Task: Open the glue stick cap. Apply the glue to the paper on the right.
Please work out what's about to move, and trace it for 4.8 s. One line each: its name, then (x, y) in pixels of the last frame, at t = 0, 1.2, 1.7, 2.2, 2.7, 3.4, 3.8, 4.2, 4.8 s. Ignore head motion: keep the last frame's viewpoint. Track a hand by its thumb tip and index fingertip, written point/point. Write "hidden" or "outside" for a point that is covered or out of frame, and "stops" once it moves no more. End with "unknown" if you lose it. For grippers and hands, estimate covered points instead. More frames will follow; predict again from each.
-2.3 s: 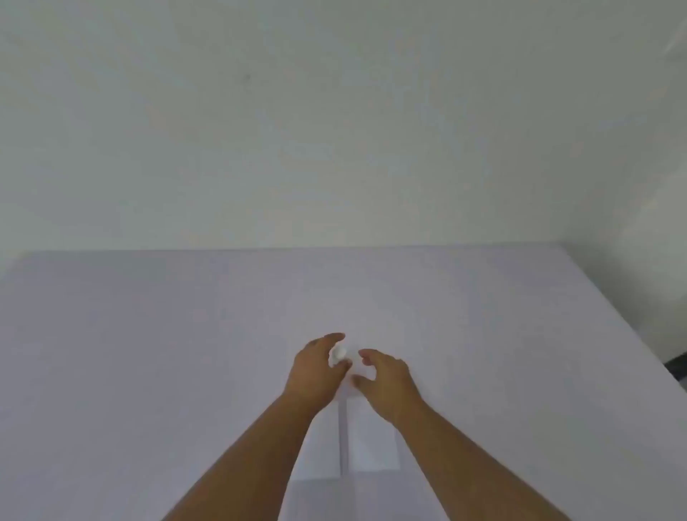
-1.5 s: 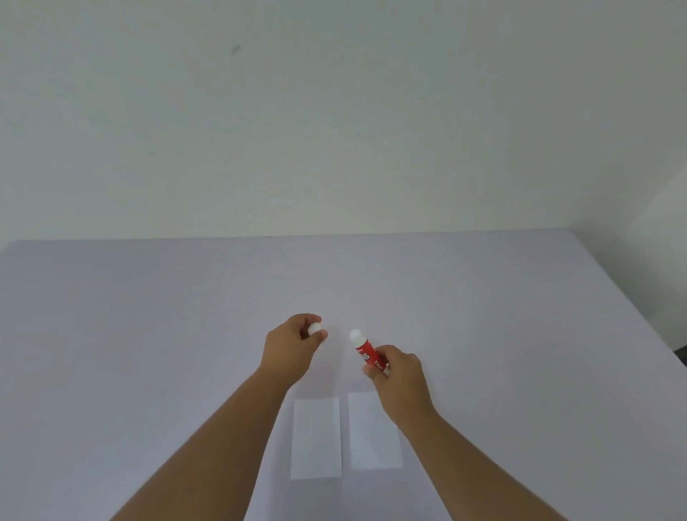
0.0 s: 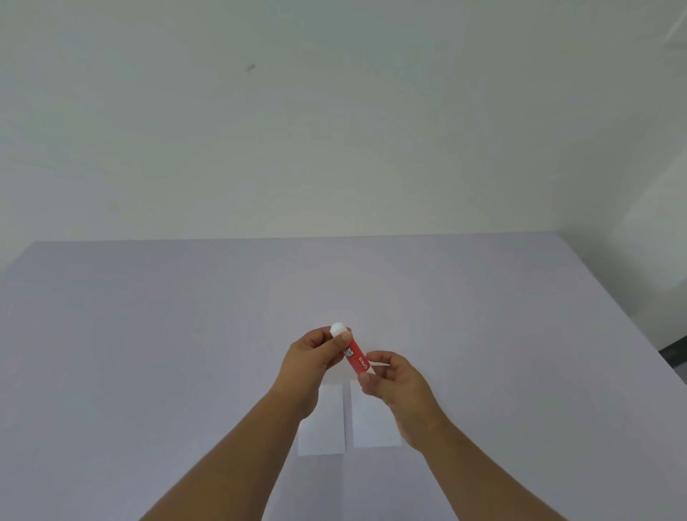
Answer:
red and white glue stick: (353, 350) (351, 357) (352, 355) (353, 350) (360, 352) (345, 400) (324, 410) (321, 398) (328, 412)
left hand: (347, 332)/(352, 331) (348, 334)/(353, 337) (351, 333)/(355, 337) (352, 329)/(356, 333) (357, 338)/(361, 333) (315, 444)/(309, 385) stops
right hand: (358, 375)/(364, 357) (371, 365)/(344, 388) (369, 371)/(354, 373) (372, 364)/(352, 372) (372, 359)/(357, 360) (352, 397)/(344, 386) (331, 405)/(319, 400) (328, 392)/(318, 390) (336, 406)/(324, 403)

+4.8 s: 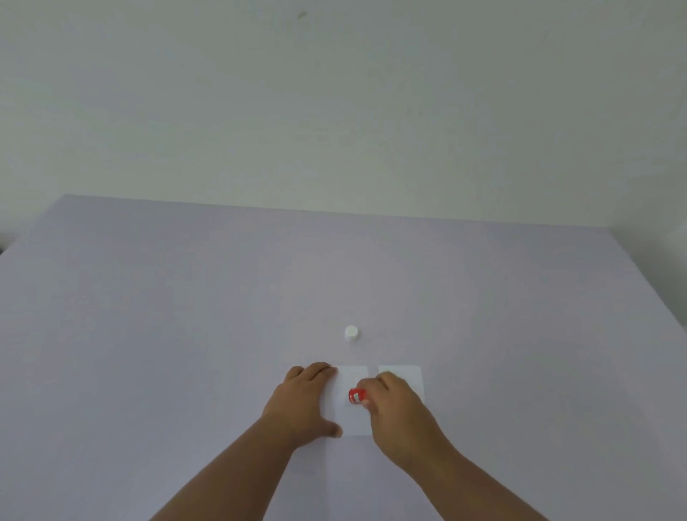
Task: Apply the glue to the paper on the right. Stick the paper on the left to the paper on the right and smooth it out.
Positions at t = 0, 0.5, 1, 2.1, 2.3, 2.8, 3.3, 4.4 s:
red and white glue stick: (359, 396) (367, 391) (374, 400) (371, 376) (380, 377) (399, 326) (383, 326) (381, 326)
right hand: (367, 391)/(354, 387) (377, 386)/(366, 380) (386, 398)/(372, 391) (380, 372)/(373, 363) (388, 376)/(384, 369) (384, 340)/(392, 330) (377, 337)/(383, 328) (373, 406)/(371, 403)

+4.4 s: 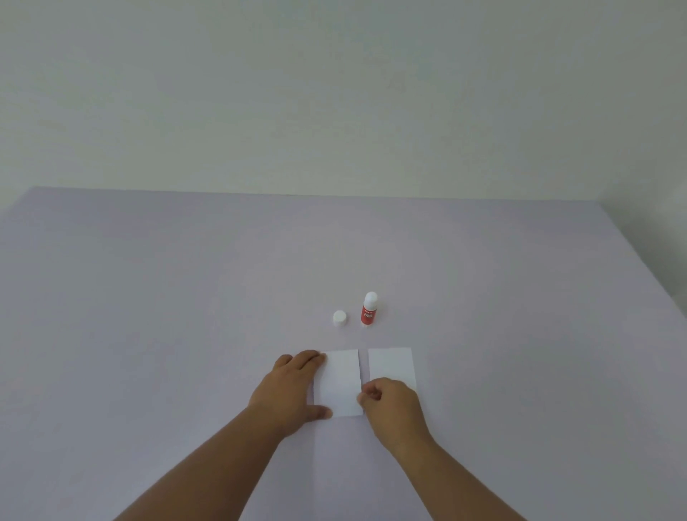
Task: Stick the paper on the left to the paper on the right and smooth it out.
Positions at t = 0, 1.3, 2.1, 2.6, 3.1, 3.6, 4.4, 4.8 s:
small white paper sheet: (338, 384) (375, 365) (397, 378) stops
left hand: (334, 404)/(323, 345) (364, 372)/(380, 380) (367, 381)/(369, 393) (369, 381)/(359, 395) (368, 381)/(361, 395) (369, 382)/(366, 395) (382, 383)/(385, 347) (389, 399)/(379, 347)
right hand: (363, 390)/(362, 387) (386, 381)/(377, 377) (420, 383)/(419, 387) (419, 388)/(420, 397) (419, 389)/(419, 397) (421, 393)/(430, 402) (421, 391)/(422, 395) (404, 411)/(395, 389)

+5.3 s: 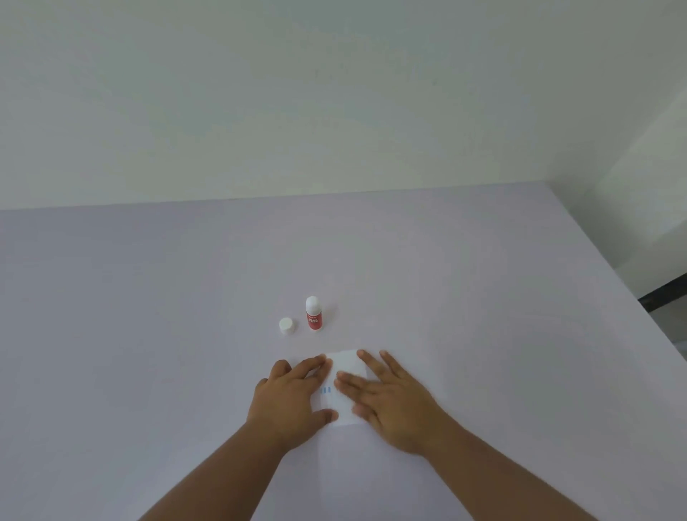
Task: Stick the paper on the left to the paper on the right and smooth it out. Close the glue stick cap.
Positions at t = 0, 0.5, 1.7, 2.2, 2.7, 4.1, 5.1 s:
red and white glue stick: (313, 314) (313, 314) (313, 314) (313, 314) (313, 314) (313, 309) (323, 324)
left hand: (337, 404)/(327, 350) (336, 405)/(328, 350) (336, 404)/(329, 350) (336, 404)/(329, 350) (336, 404)/(328, 350) (323, 311)/(306, 292) (324, 309)/(326, 321)
right hand: (356, 401)/(339, 378) (359, 384)/(342, 358) (361, 420)/(342, 397) (366, 381)/(350, 357) (369, 382)/(356, 356) (346, 346)/(342, 325) (342, 340)/(337, 344)

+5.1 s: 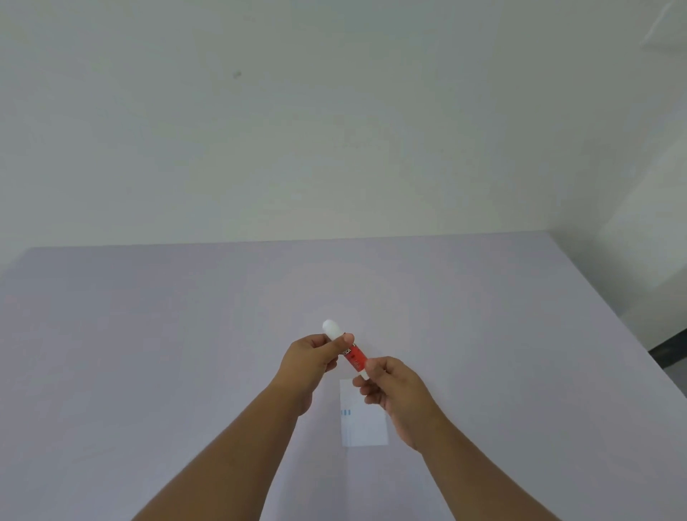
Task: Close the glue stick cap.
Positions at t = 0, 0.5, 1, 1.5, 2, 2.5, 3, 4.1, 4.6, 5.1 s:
red and white glue stick: (349, 349) (352, 347) (355, 354) (355, 354) (359, 360) (354, 359) (353, 359) (356, 359) (369, 362) (358, 369)
left hand: (351, 335)/(351, 346) (354, 329)/(352, 343) (359, 334)/(355, 350) (360, 337)/(354, 352) (365, 341)/(356, 356) (359, 340)/(352, 355) (361, 342)/(352, 356) (366, 345)/(348, 361) (313, 362)/(321, 342) (320, 341)/(317, 346)
right hand: (366, 362)/(361, 367) (358, 374)/(371, 372) (370, 369)/(362, 371) (362, 373)/(365, 373) (350, 386)/(363, 375) (351, 384)/(351, 366) (354, 382)/(360, 360) (348, 374)/(361, 389) (362, 374)/(365, 366) (351, 379)/(352, 371)

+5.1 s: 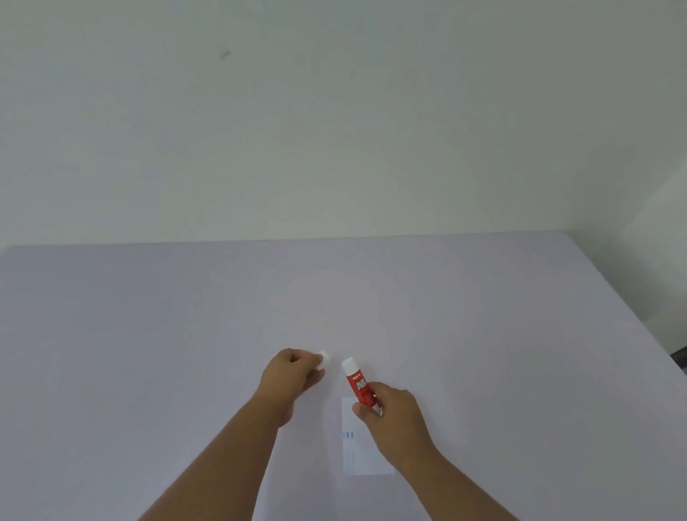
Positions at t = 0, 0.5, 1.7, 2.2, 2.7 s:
red and white glue stick: (362, 387) (358, 391) (369, 363) (358, 363) (355, 362)
white glue stick cap: (323, 359) (332, 362) (370, 344) (361, 352) (357, 350)
left hand: (320, 355)/(317, 361) (327, 355)/(334, 349) outside unknown
right hand: (355, 399)/(356, 390) (354, 400)/(354, 394) (357, 378)/(361, 364) (352, 370)/(355, 360) (351, 370)/(351, 360)

